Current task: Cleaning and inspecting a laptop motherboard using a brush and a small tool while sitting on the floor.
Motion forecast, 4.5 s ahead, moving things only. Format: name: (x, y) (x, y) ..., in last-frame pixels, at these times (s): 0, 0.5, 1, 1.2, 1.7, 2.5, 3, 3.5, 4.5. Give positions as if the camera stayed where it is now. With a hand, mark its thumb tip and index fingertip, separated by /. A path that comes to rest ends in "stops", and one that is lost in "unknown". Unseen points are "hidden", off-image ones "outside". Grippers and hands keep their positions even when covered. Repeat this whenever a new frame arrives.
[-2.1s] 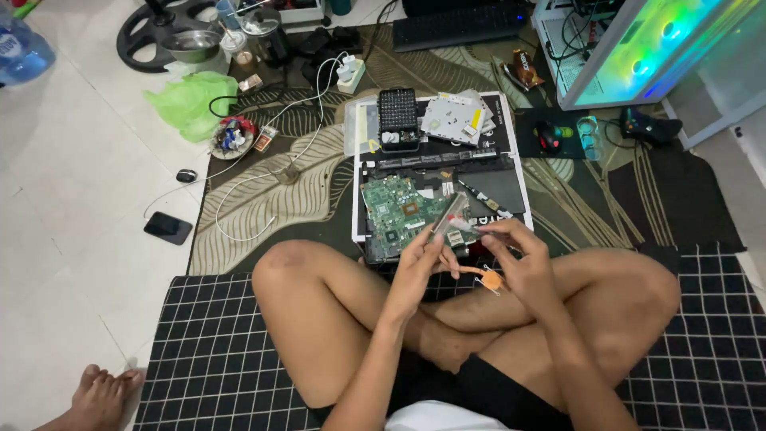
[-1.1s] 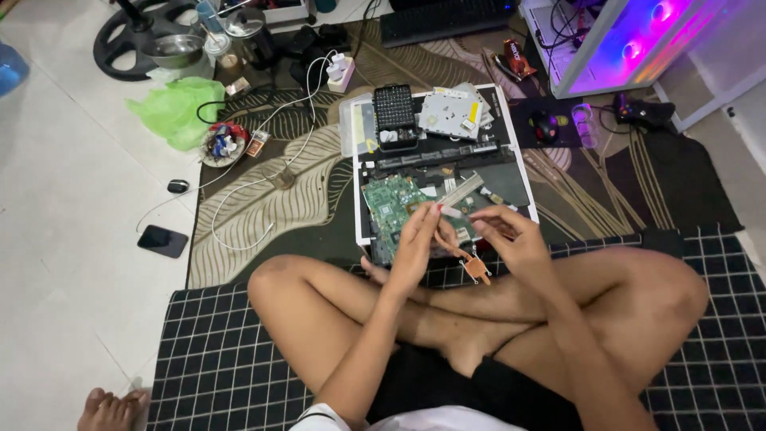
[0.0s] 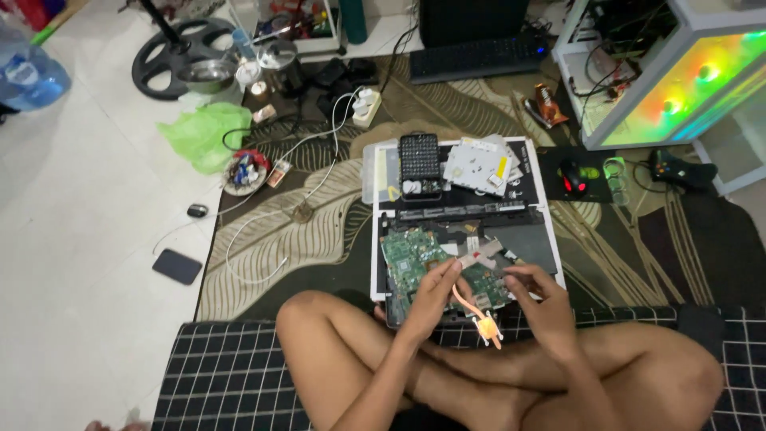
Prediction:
laptop heatsink with copper heat pipe: (462, 292) (469, 278) (473, 264) (473, 258) (499, 246) (500, 255) (477, 254) (483, 271) (479, 268)
toothbrush with red and white bristles: (512, 275) (576, 265) (532, 256) (535, 251) (566, 242) (527, 266) (553, 265) (531, 265) (542, 261)
left hand: (454, 266)/(465, 255) (475, 252)/(487, 261) (468, 249)/(477, 259) (460, 245)/(484, 266) (479, 234)/(499, 259) (490, 272)/(504, 248) (470, 252)/(483, 245) (478, 269)/(485, 257) (473, 261)/(481, 253)
right hand: (505, 279)/(505, 271) (557, 268)/(548, 259) (518, 255)/(507, 260) (520, 251)/(506, 258) (545, 244)/(538, 255) (532, 286)/(511, 248) (546, 276)/(517, 248) (529, 259)/(508, 248) (528, 255)/(523, 250)

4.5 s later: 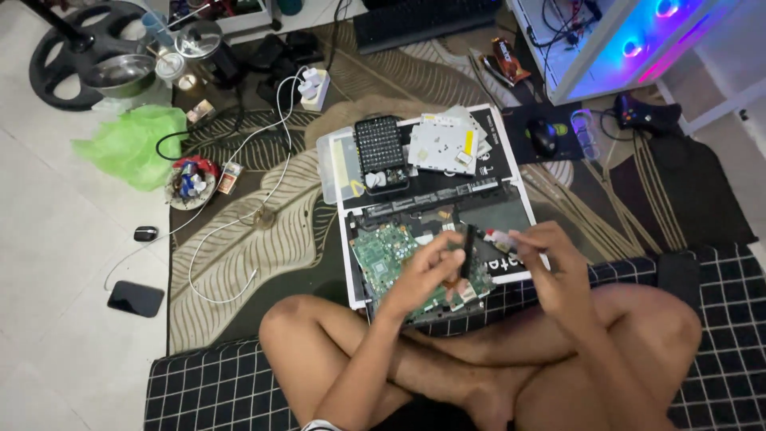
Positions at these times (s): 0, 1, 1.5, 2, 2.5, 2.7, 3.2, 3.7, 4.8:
toothbrush with red and white bristles: (536, 251) (521, 260) (527, 263) (513, 272) (526, 251) (527, 246) (516, 246) (544, 241) (507, 272)
left hand: (458, 255)/(466, 243) (458, 251)/(468, 241) (455, 247)/(468, 241) (466, 245)/(473, 236) (462, 255)/(473, 250) (464, 257)/(475, 250) (473, 263)/(477, 252) (449, 250)/(459, 240) (446, 244)/(463, 242)
right hand: (520, 245)/(513, 240) (504, 262)/(501, 258) (507, 262)/(508, 260) (491, 270)/(493, 269) (506, 249)/(508, 250) (512, 241)/(513, 239) (498, 254)/(495, 247) (529, 243)/(531, 236) (485, 274)/(490, 271)

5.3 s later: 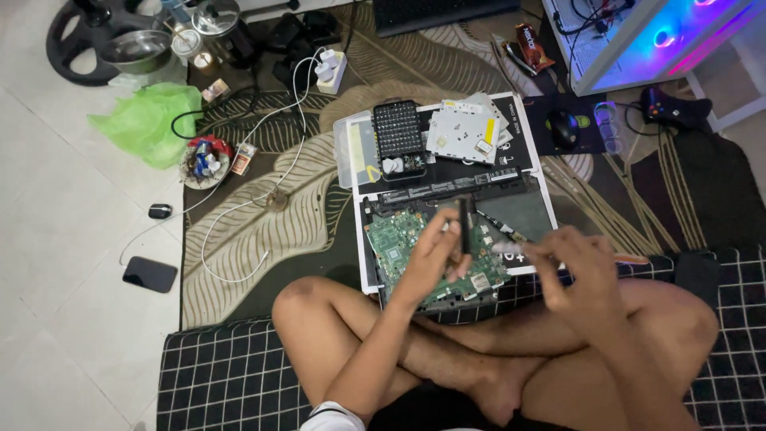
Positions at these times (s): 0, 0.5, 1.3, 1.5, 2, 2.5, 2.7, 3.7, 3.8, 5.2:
laptop heatsink with copper heat pipe: (463, 233) (486, 240) (494, 258) (486, 251) (485, 256) (490, 251) (478, 259) (481, 268) (477, 267) (469, 244)
toothbrush with red and white bristles: (560, 254) (559, 262) (537, 244) (548, 241) (549, 244) (545, 250) (535, 259) (537, 243) (532, 244) (526, 257)
left hand: (461, 226)/(471, 225) (481, 239)/(490, 235) (485, 245)/(499, 245) (478, 238)/(495, 241) (485, 236)/(511, 247) (482, 240)/(497, 225) (472, 246)/(483, 241) (482, 231)/(503, 231) (470, 223)/(489, 221) (463, 216)/(485, 212)
right hand: (534, 260)/(526, 252) (529, 269)/(519, 257) (522, 240)/(521, 242) (533, 236)/(534, 237) (511, 239)/(505, 231) (522, 246)/(525, 230) (513, 260)/(507, 239) (519, 243)/(524, 223) (519, 241)/(521, 229) (507, 251)/(509, 250)

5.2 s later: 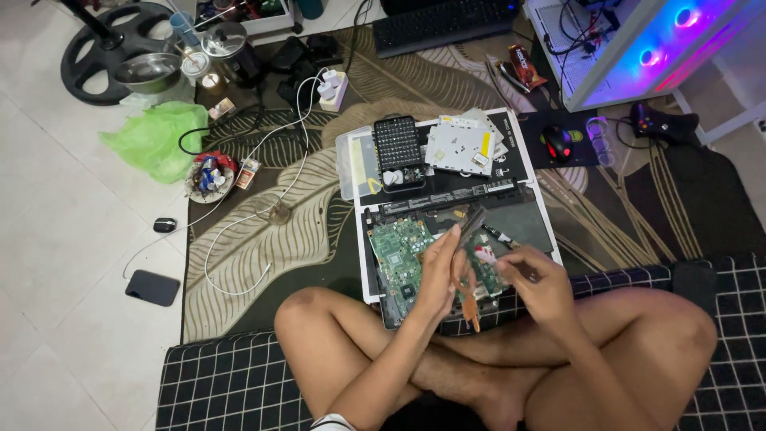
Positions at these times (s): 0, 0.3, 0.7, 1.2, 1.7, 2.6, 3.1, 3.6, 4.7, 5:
laptop heatsink with copper heat pipe: (462, 257) (466, 268) (462, 253) (464, 256) (472, 258) (470, 260) (471, 268) (487, 263) (463, 246) (462, 245)
toothbrush with red and white bristles: (517, 269) (509, 270) (518, 259) (519, 257) (522, 255) (521, 253) (538, 250) (553, 248) (526, 239) (516, 241)
left hand: (455, 230)/(477, 226) (458, 234)/(480, 238) (451, 230)/(474, 222) (455, 231)/(474, 225) (464, 238)/(479, 229) (454, 234)/(471, 232) (471, 245)/(483, 238) (486, 250)/(508, 268) (450, 239)/(469, 246) (448, 238)/(466, 246)
right hand: (499, 263)/(501, 262) (493, 265)/(497, 262) (507, 254)/(507, 256) (506, 250)/(503, 254) (507, 248)/(507, 249) (510, 247)/(511, 250) (520, 244)/(519, 248) (522, 231)/(527, 244) (527, 244)/(517, 238) (518, 247)/(509, 244)

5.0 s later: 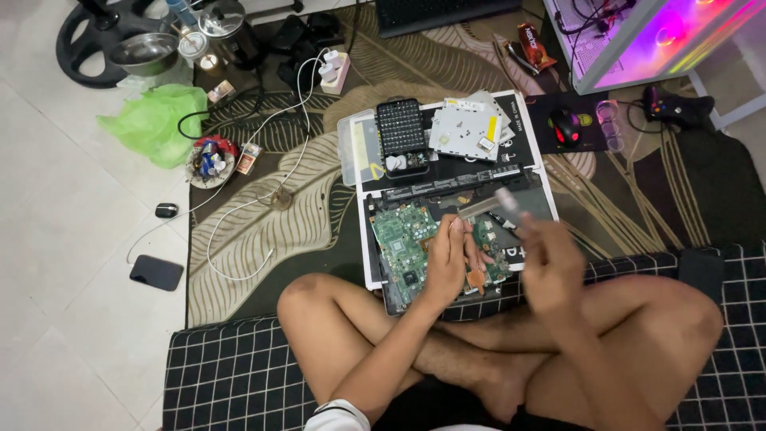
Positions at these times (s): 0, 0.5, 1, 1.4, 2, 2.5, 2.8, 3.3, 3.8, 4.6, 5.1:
laptop heatsink with copper heat pipe: (470, 230) (474, 232) (481, 225) (480, 227) (474, 222) (466, 230) (465, 227) (472, 236) (467, 233) (447, 220) (449, 220)
toothbrush with red and white bristles: (527, 225) (537, 219) (524, 238) (514, 242) (531, 235) (526, 239) (531, 241) (527, 242) (517, 235) (545, 260) (568, 281)
left hand: (455, 223)/(475, 230) (464, 225)/(477, 243) (475, 231)/(485, 249) (470, 229)/(479, 246) (462, 227)/(473, 244) (443, 222)/(466, 245) (445, 217)/(463, 243) (455, 220)/(465, 245) (448, 217)/(459, 240) (428, 205)/(445, 225) (430, 208)/(446, 227)
right hand: (529, 232)/(519, 229) (536, 225)/(536, 224) (524, 248)/(519, 240) (518, 246)/(518, 245) (529, 237)/(526, 236) (527, 244)/(518, 250) (529, 240)/(525, 236) (521, 234)/(515, 241) (514, 236)/(513, 239) (509, 270)/(555, 252) (526, 251)/(565, 290)

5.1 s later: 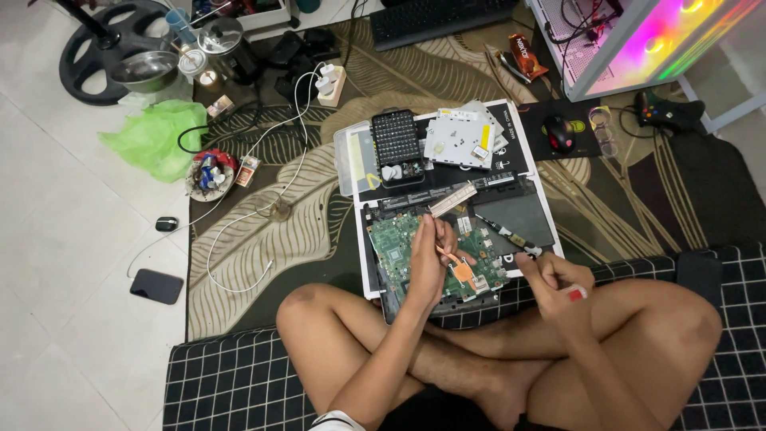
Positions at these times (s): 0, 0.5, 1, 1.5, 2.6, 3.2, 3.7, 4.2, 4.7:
laptop heatsink with copper heat pipe: (443, 227) (442, 225) (449, 234) (480, 250) (468, 226) (467, 222) (461, 216) stops
toothbrush with red and white bristles: (560, 285) (561, 282) (509, 311) (576, 256) (509, 240) (522, 234) (500, 233) (503, 234) (495, 235)
left hand: (424, 216)/(440, 235) (424, 215)/(440, 233) (436, 218)/(449, 231) (445, 225)/(464, 242) (453, 230)/(468, 237) (454, 226)/(468, 219) (450, 223)/(469, 217) (444, 221)/(465, 217) (443, 222)/(463, 217)
right hand: (519, 256)/(558, 295) (527, 255)/(540, 294) (482, 284)/(473, 267) (524, 235)/(526, 245) (510, 248)/(508, 245) (530, 253)/(526, 232) (507, 252)/(507, 246) (514, 256)/(509, 249) (504, 253)/(501, 245)

